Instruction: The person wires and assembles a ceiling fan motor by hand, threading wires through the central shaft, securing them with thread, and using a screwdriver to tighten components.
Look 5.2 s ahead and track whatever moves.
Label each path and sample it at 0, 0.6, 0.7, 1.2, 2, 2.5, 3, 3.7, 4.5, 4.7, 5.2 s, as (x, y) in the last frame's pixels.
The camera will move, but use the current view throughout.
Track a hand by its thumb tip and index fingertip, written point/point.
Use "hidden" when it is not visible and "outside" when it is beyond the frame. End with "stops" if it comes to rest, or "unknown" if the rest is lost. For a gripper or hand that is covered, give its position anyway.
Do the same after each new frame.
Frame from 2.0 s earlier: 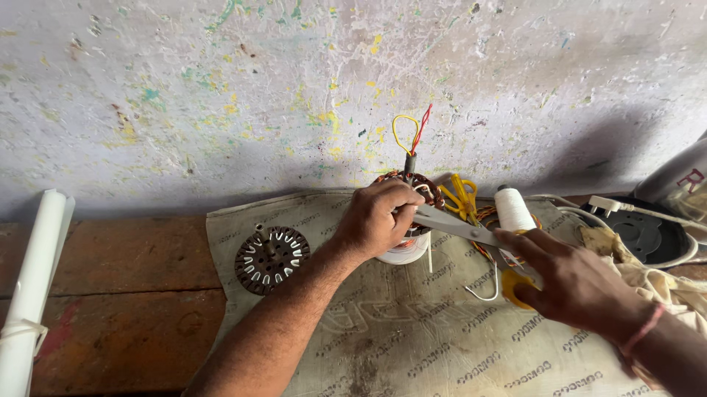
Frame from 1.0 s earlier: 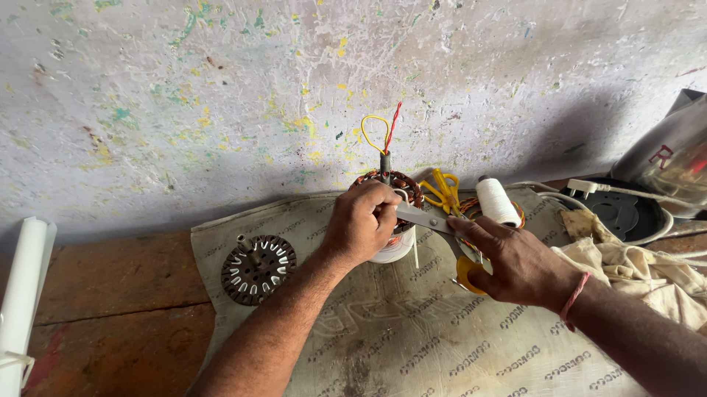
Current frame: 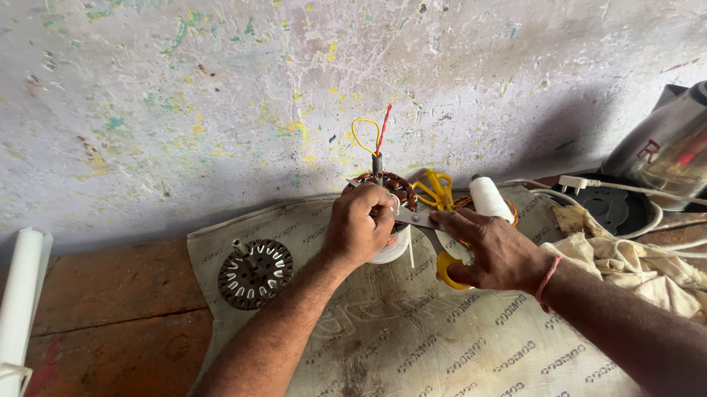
large yellow-handled scissors: (431, 224) (425, 222) (426, 221) (425, 221) (484, 261) (487, 264) stops
short piece of white thread: (395, 204) (396, 204) (396, 203) (396, 204) (343, 207) (316, 209) stops
left hand: (385, 204)/(385, 207) (385, 205)/(388, 206) (386, 205)/(388, 206) (386, 205)/(387, 205) (321, 181)/(320, 164) (409, 246)/(394, 205) (410, 241)/(392, 210) (405, 233)/(393, 210) (401, 229)/(379, 201) stops
right hand: (453, 267)/(436, 215) (442, 265)/(433, 212) (443, 267)/(432, 211) (446, 266)/(434, 212) (493, 295)/(495, 270) (496, 302)/(495, 276) (465, 262)/(474, 237) (406, 225)/(401, 208) (399, 230)/(395, 209) stops

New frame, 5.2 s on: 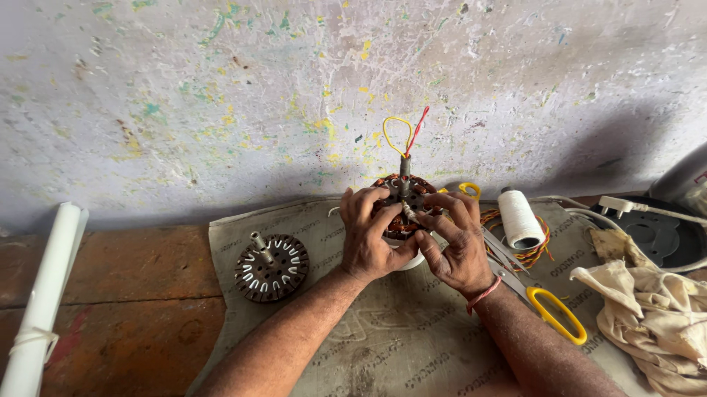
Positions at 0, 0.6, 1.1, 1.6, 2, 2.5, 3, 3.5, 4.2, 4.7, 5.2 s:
copper-wound fan stator with shaft and wires: (404, 205) (403, 204) (403, 205) (404, 206) (401, 204) (401, 207) (407, 205) (375, 183) (416, 213) (406, 211) (405, 210)
left hand: (420, 237)/(400, 206) (419, 235)/(397, 207) (423, 241)/(418, 209) (421, 239)/(421, 217) (420, 237)/(424, 214) (392, 209)/(358, 155) (418, 175)/(391, 165) (353, 152)/(395, 146) (408, 153)/(431, 204) (423, 161)/(406, 206) (421, 166)/(405, 209)
right hand: (419, 236)/(417, 215) (415, 232)/(407, 204) (425, 237)/(425, 209) (430, 234)/(427, 207) (427, 234)/(426, 203) (472, 206)/(479, 184) (462, 209)/(460, 199) (434, 229)/(433, 221) (456, 236)/(458, 181) (444, 232)/(441, 221) (432, 240)/(451, 186)

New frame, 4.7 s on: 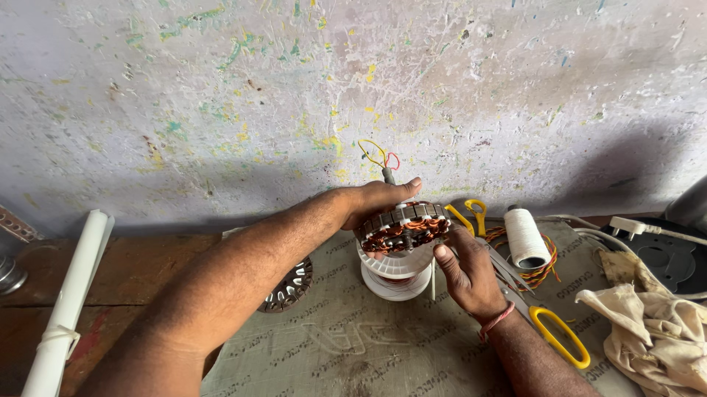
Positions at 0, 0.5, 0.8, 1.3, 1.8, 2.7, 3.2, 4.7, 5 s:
copper-wound fan stator with shaft and wires: (404, 227) (401, 226) (403, 221) (393, 215) (381, 205) (381, 210) stops
left hand: (420, 178)/(407, 222) (418, 183)/(406, 225) (385, 176)/(394, 219) (384, 186)/(396, 177) (369, 176)/(388, 174) (372, 181)/(389, 177) (371, 179)/(388, 176) (368, 184)/(395, 178) (369, 183)/(397, 176)
right hand: (438, 249)/(438, 238) (423, 256)/(443, 204) (424, 248)/(445, 200) (412, 215)/(424, 173) (390, 192)/(392, 172) (392, 194)/(394, 181) (393, 193)/(397, 180) (406, 195)/(409, 189) (408, 192)/(411, 186)

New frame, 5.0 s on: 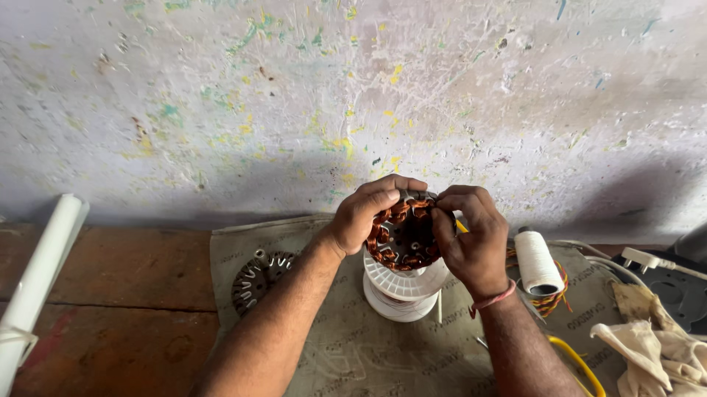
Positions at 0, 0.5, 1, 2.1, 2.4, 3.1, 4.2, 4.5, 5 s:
left hand: (395, 197)/(423, 192) (354, 184)/(396, 176) (382, 177)/(412, 176) (401, 217)/(395, 190) (401, 220)/(398, 193) (387, 208)/(400, 183) (378, 195)/(403, 189) (371, 218)/(382, 182) (386, 231)/(378, 185)
right hand: (437, 211)/(442, 206) (447, 210)/(444, 183) (459, 212)/(432, 200) (432, 227)/(433, 189) (428, 224)/(432, 191) (425, 220)/(432, 189) (425, 220)/(426, 196) (444, 209)/(441, 182) (437, 220)/(440, 186)

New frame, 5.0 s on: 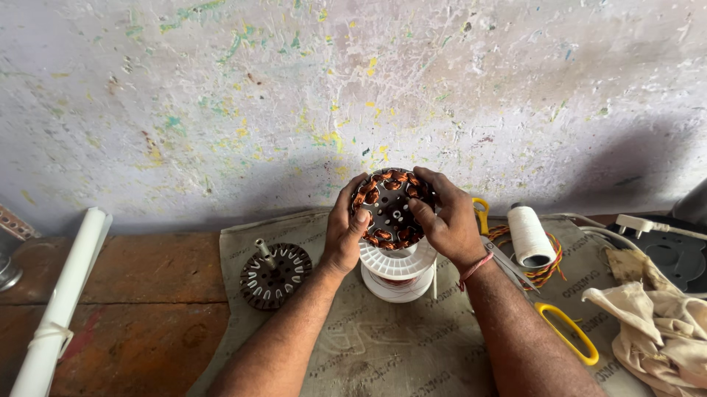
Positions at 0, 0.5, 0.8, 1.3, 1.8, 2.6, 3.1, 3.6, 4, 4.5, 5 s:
copper-wound fan stator with shaft and wires: (393, 208) (392, 214) (392, 217) (393, 219) (391, 235) (383, 227) (385, 227) (386, 225) (385, 225) (395, 224) (398, 220)
left hand: (365, 215)/(363, 177) (364, 206)/(370, 181) (353, 204)/(371, 181) (358, 212)/(376, 185) (386, 179)/(399, 184) (385, 181)/(396, 188) (387, 180)/(399, 188) (387, 179)/(398, 186) (386, 179)/(398, 187) (390, 179)/(401, 185) (386, 184)/(391, 197)
right hand: (416, 203)/(418, 172) (412, 208)/(418, 179) (412, 201)/(419, 178) (418, 204)/(416, 182) (415, 218)/(416, 197) (400, 217)/(403, 196) (400, 209)/(406, 201) (395, 215)/(404, 198) (406, 216)/(409, 200) (437, 226)/(442, 210) (426, 240)/(439, 197)

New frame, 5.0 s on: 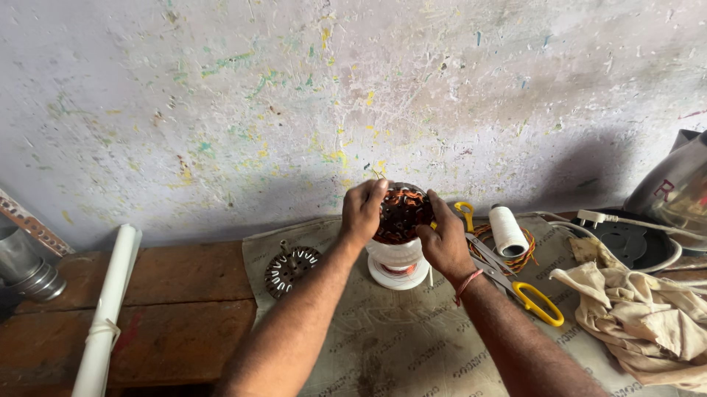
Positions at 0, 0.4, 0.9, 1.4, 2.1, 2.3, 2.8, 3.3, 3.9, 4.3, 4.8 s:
left hand: (389, 184)/(393, 196) (400, 192)/(397, 178) (392, 190)/(391, 187) (393, 190)/(391, 188) (408, 191)/(395, 187) (421, 194)/(399, 184) (422, 200)/(394, 194) (403, 190)/(395, 188) (404, 193)/(408, 176) (407, 192)/(412, 181) (408, 192)/(406, 190)
right hand: (423, 226)/(431, 192) (421, 219)/(431, 187) (420, 228)/(436, 193) (420, 228)/(436, 194) (417, 225)/(438, 194) (418, 225)/(438, 194) (417, 228)/(438, 196) (417, 230)/(436, 189) (433, 202)/(427, 188) stops

